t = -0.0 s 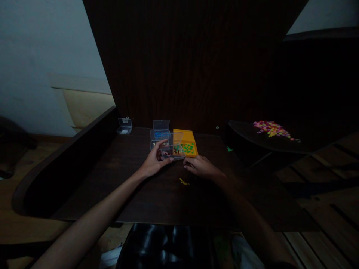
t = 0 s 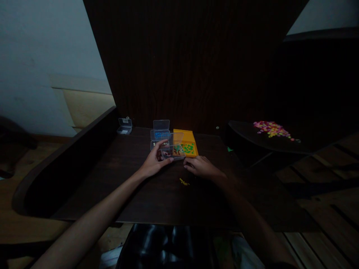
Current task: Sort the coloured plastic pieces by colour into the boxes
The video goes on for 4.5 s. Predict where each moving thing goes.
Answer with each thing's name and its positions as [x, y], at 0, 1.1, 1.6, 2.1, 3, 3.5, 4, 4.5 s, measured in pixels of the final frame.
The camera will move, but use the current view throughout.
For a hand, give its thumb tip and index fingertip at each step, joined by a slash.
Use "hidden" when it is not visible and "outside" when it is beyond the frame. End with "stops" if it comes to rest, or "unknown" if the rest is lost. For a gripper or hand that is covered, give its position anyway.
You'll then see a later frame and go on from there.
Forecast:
right hand: [186, 167]/[185, 166] [180, 159]/[175, 159] [186, 170]/[180, 170] [184, 173]/[180, 174] [172, 162]/[168, 163] [178, 161]/[175, 161] [187, 175]/[182, 175] [186, 176]/[183, 176]

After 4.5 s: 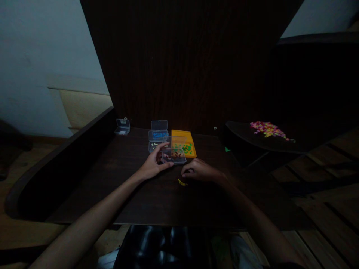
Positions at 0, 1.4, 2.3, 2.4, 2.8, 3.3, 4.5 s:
right hand: [184, 176]/[182, 176] [186, 164]/[184, 165] [170, 155]/[168, 157] [172, 155]/[170, 156] [182, 174]/[179, 175] [183, 176]/[178, 177] [179, 158]/[176, 157]

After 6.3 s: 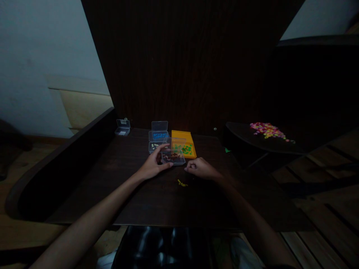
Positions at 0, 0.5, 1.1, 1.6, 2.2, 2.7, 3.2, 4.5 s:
right hand: [186, 170]/[188, 173] [184, 176]/[186, 173] [188, 177]/[188, 177] [182, 163]/[183, 162] [180, 161]/[178, 161] [187, 171]/[185, 170] [182, 177]/[178, 175] [181, 161]/[178, 160]

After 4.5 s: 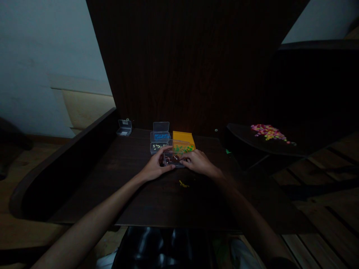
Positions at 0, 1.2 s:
right hand: [182, 162]/[179, 161] [191, 183]/[185, 182]

